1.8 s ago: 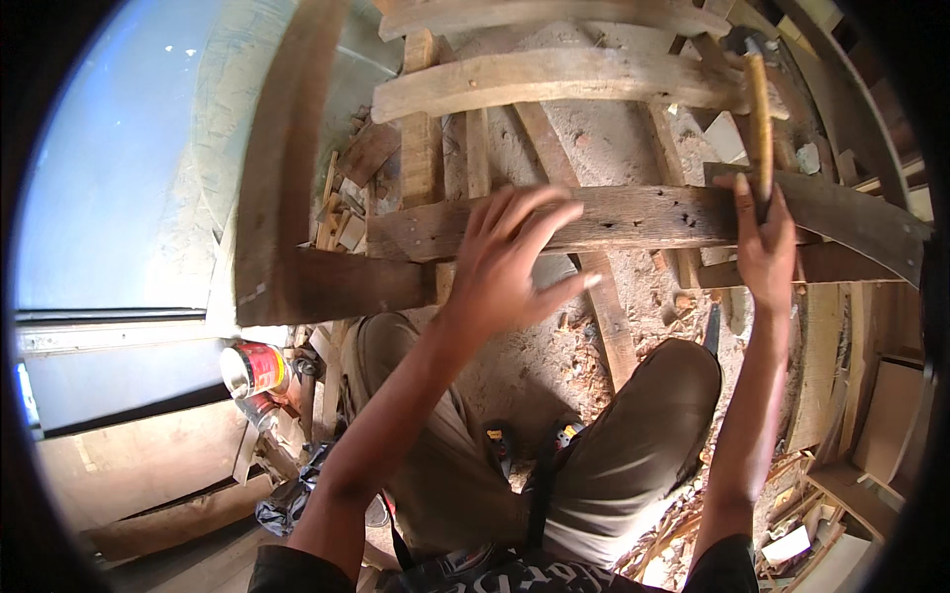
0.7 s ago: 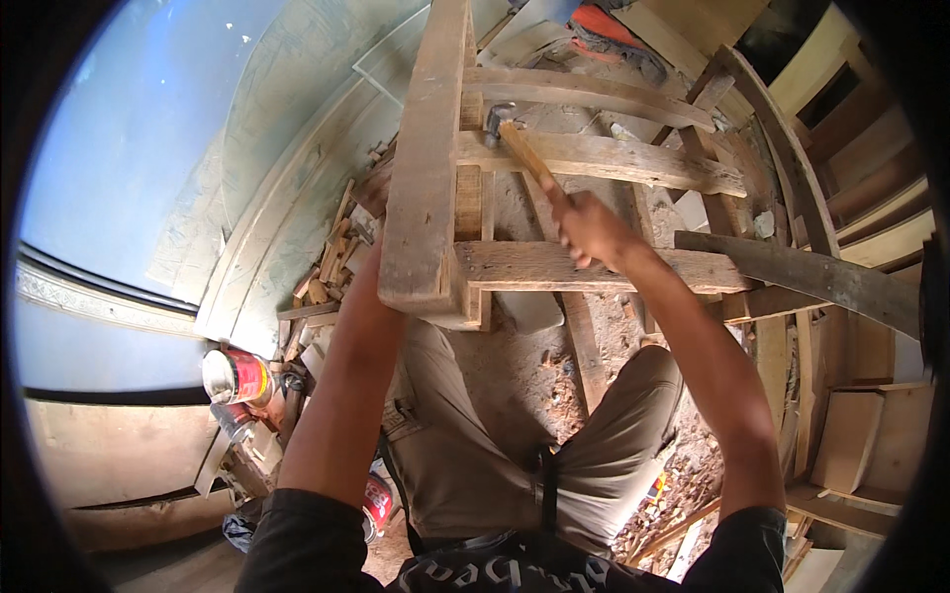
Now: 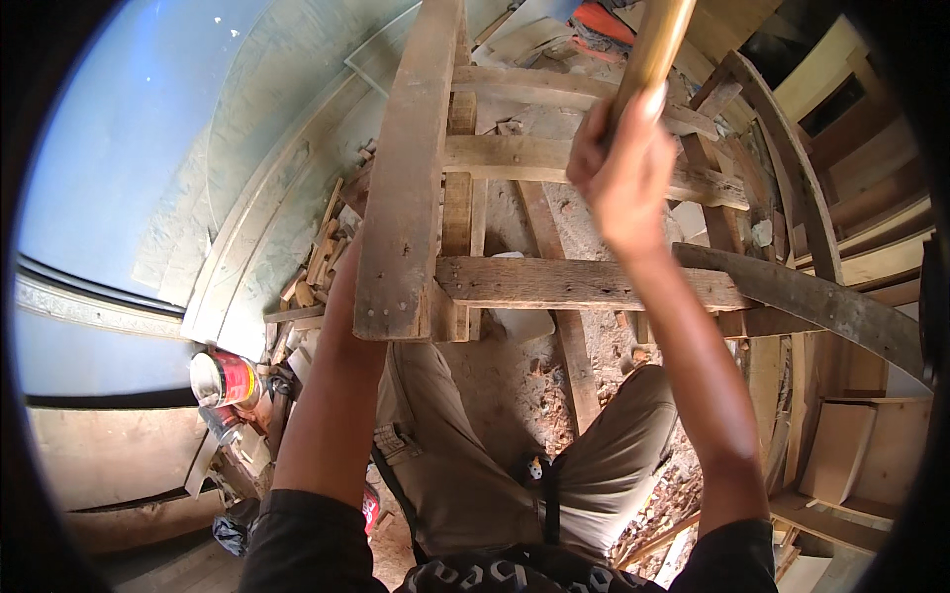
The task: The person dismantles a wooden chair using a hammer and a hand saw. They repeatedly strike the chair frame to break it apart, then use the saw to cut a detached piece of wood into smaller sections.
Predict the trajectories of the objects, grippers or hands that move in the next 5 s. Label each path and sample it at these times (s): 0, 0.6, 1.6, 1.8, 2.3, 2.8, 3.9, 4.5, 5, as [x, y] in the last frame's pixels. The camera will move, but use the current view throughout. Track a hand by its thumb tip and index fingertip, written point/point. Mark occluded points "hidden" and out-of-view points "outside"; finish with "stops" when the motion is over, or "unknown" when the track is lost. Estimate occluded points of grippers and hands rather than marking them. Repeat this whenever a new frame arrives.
claw hammer with wooden handle: [658, 37] [521, 154] [530, 55] [532, 128] [519, 161] [542, 98] [617, 219] [681, 173] [681, 173]
wooden chair frame with slats: [582, 166] [589, 171] [583, 170] [595, 175] [592, 174] [585, 173] [584, 165] [642, 190] [592, 168]
left hand: [406, 201]/[395, 203] [399, 198]/[388, 200] [402, 183]/[390, 184] [424, 173]/[412, 171] [434, 125]/[422, 126] [422, 155]/[408, 153] [422, 136]/[414, 135] [609, 125]/[598, 90] [547, 182]/[559, 136]
right hand: [621, 106]/[586, 156] [557, 150]/[561, 213] [550, 98]/[547, 174] [559, 165]/[548, 201] [544, 160]/[550, 219] [563, 145]/[554, 208] [601, 274]/[610, 280] [654, 197]/[656, 208] [664, 202]/[656, 218]

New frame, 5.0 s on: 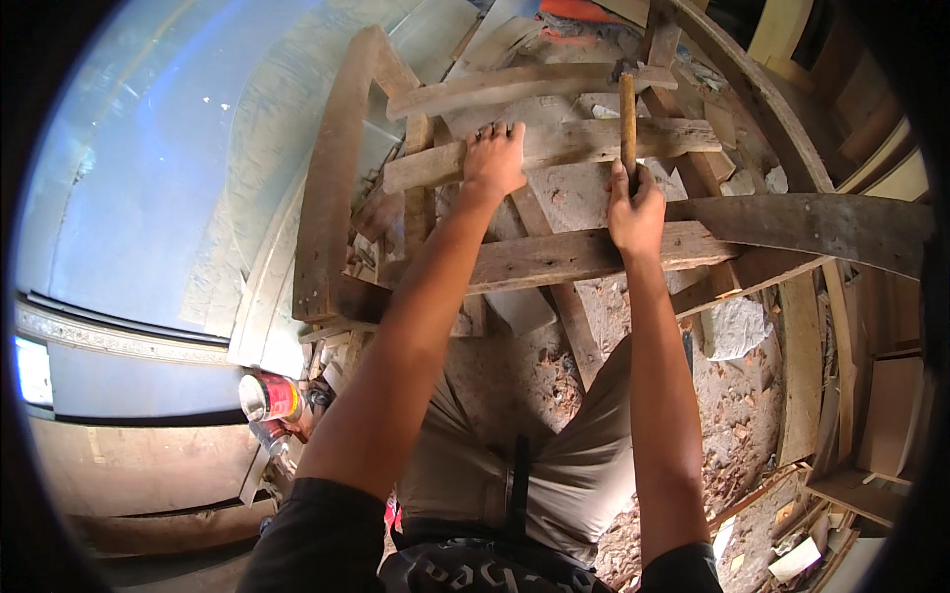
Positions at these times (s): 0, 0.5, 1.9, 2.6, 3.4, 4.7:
claw hammer with wooden handle: [628, 127] [636, 127] [650, 129] [643, 133] [683, 67] [682, 56]
wooden chair frame with slats: [549, 148] [558, 144] [555, 144] [571, 142] [572, 144] [555, 140]
left hand: [515, 173]/[514, 127] [548, 137]/[507, 116] [571, 87]/[530, 78] [570, 127]/[542, 128] [587, 127]/[555, 123] [586, 125]/[548, 126]
right hand: [615, 162]/[616, 181] [620, 165]/[620, 177] [627, 163]/[621, 185] [630, 154]/[629, 167] [685, 72]/[701, 97] [697, 60]/[727, 75]

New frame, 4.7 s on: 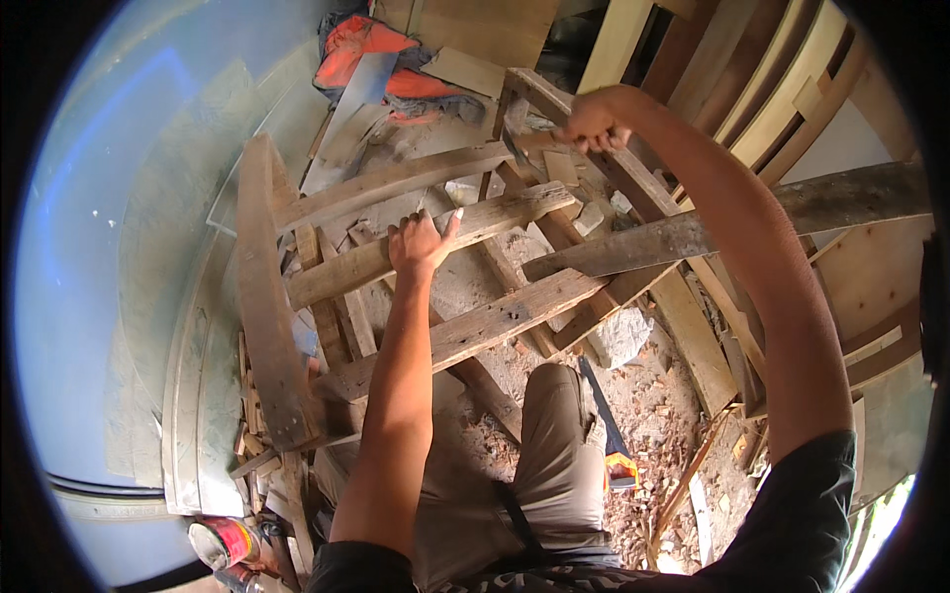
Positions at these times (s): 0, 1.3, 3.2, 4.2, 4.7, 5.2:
claw hammer with wooden handle: [543, 141] [520, 76] [517, 216] [520, 205] stops
left hand: [463, 216]/[426, 222] [463, 214]/[425, 223] [438, 264]/[386, 236] [408, 237]/[368, 223] [417, 263]/[402, 226] [424, 265]/[405, 224]
right hand: [555, 141]/[583, 149] [531, 125]/[543, 135] [518, 260]/[525, 271] [521, 248]/[526, 259] stops

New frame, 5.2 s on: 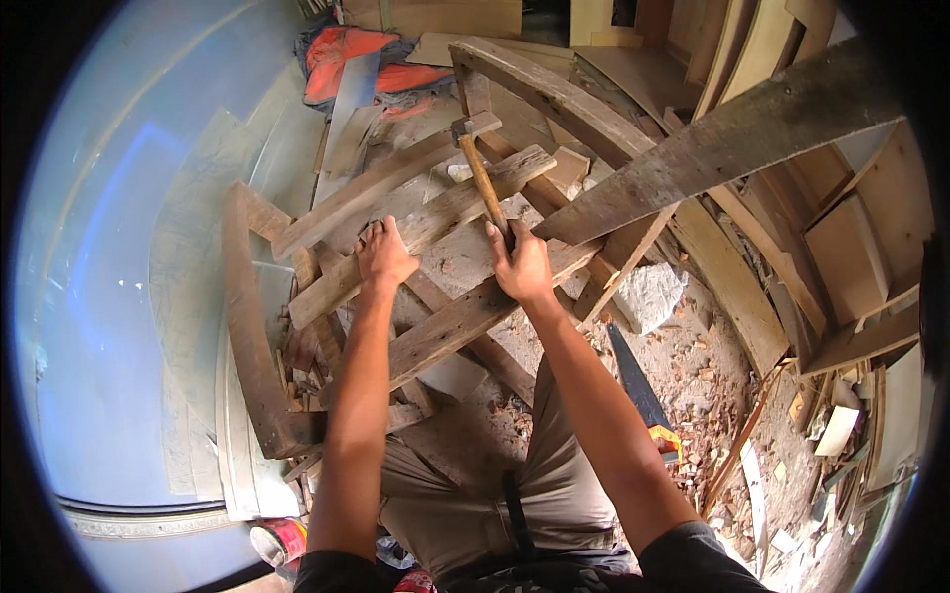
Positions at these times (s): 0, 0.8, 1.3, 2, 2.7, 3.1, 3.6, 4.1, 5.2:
claw hammer with wooden handle: [482, 185] [491, 178] [491, 180] [525, 187] [513, 321] [548, 347] [559, 352] [545, 346] [465, 181]
wooden chair frame with slats: [427, 227] [415, 233] [412, 235] [429, 225] [437, 228] [435, 238] [419, 255] [443, 271] [418, 240]
left hand: [416, 259]/[389, 224] [441, 256]/[404, 215] [435, 251]/[405, 216] [451, 237]/[400, 220] [382, 204]/[393, 238] [394, 228]/[396, 251] [409, 231]/[408, 255] [422, 264]/[415, 277] [283, 213]/[259, 211]
right hand: [492, 228]/[505, 234] [497, 225]/[509, 234] [498, 225]/[511, 232] [532, 234]/[541, 241] [506, 370]/[516, 391] [546, 392]/[554, 405] [553, 385]/[568, 406] [544, 362]/[554, 405] [471, 187]/[491, 209]

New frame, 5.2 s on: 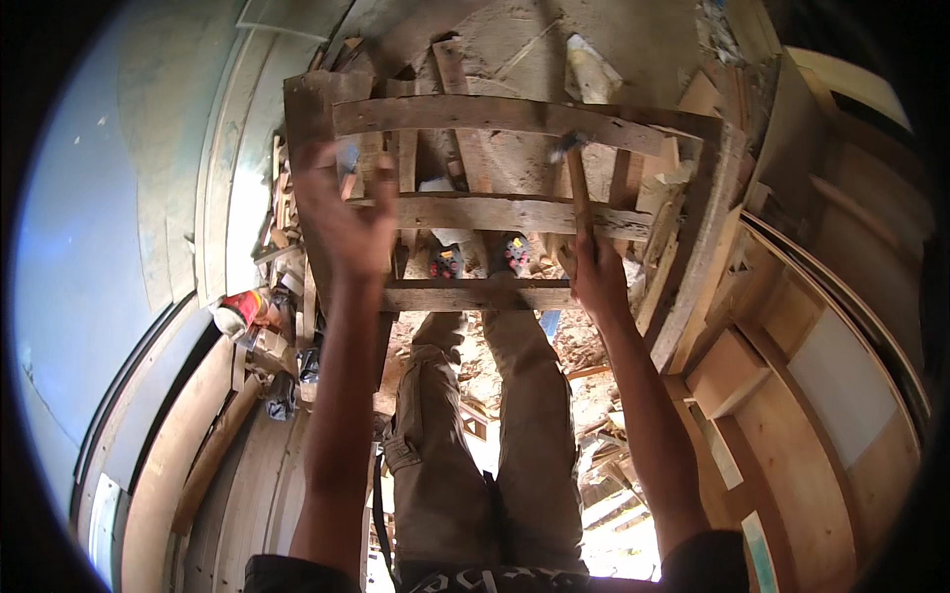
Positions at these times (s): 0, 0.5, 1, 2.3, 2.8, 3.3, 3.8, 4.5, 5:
claw hammer with wooden handle: [580, 200] [672, 163] [578, 232] [574, 152] [547, 148] [533, 147] [561, 157] [572, 176] [449, 211]
left hand: [384, 162]/[345, 142] [341, 162]/[304, 180] [343, 167]/[301, 184] [349, 163]/[310, 185] [352, 167]/[314, 187] [355, 173]/[311, 186] [352, 167]/[311, 186] [352, 165]/[312, 187] [331, 165]/[308, 185]
right hand: [579, 236]/[575, 245] [614, 214]/[613, 219] [576, 247]/[584, 250] [580, 157]/[591, 170] [552, 150]/[569, 164] [545, 157]/[568, 173] [569, 168]/[592, 182] [585, 195]/[588, 205] [452, 241]/[459, 258]

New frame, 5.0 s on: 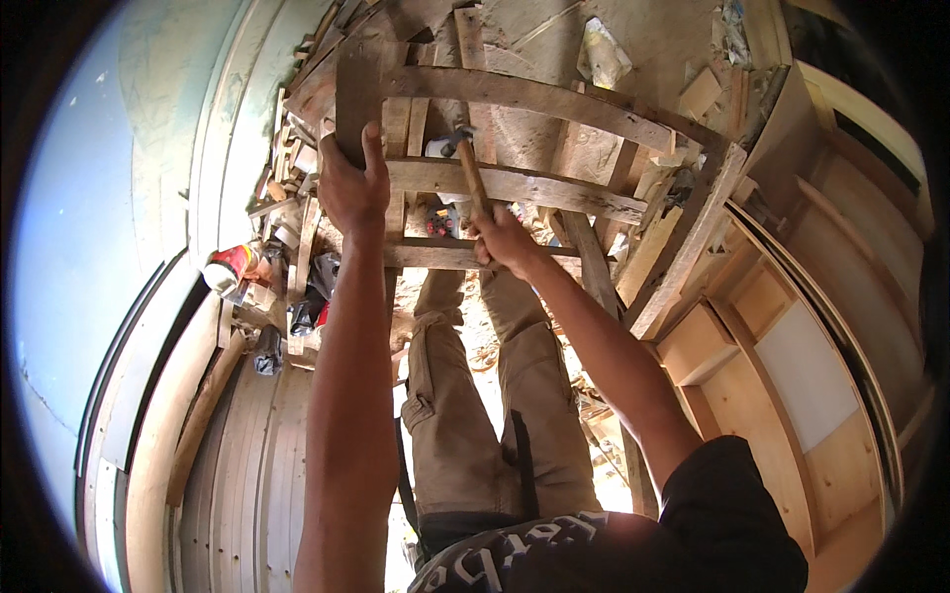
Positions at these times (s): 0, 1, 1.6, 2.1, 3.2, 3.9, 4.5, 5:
claw hammer with wooden handle: [472, 178] [453, 171] [446, 158] [491, 143] [519, 189] [529, 201] [545, 337] [535, 188]
wooden chair frame with slats: [508, 184] [497, 183] [504, 183] [514, 188] [519, 198] [508, 189] [497, 312] [472, 371]
left hand: [375, 125]/[341, 141] [383, 120]/[350, 140] [385, 122]/[345, 137] [377, 124]/[340, 145] [410, 117]/[359, 124] [394, 48]/[336, 36] [372, 265]/[321, 248] [373, 397]/[326, 359]
right hand: [473, 206]/[477, 222] [448, 183]/[448, 204] [441, 182]/[444, 200] [492, 146]/[484, 178] [514, 216]/[509, 237] [520, 235]/[514, 240] [530, 373]/[516, 378] [535, 201]/[528, 221]

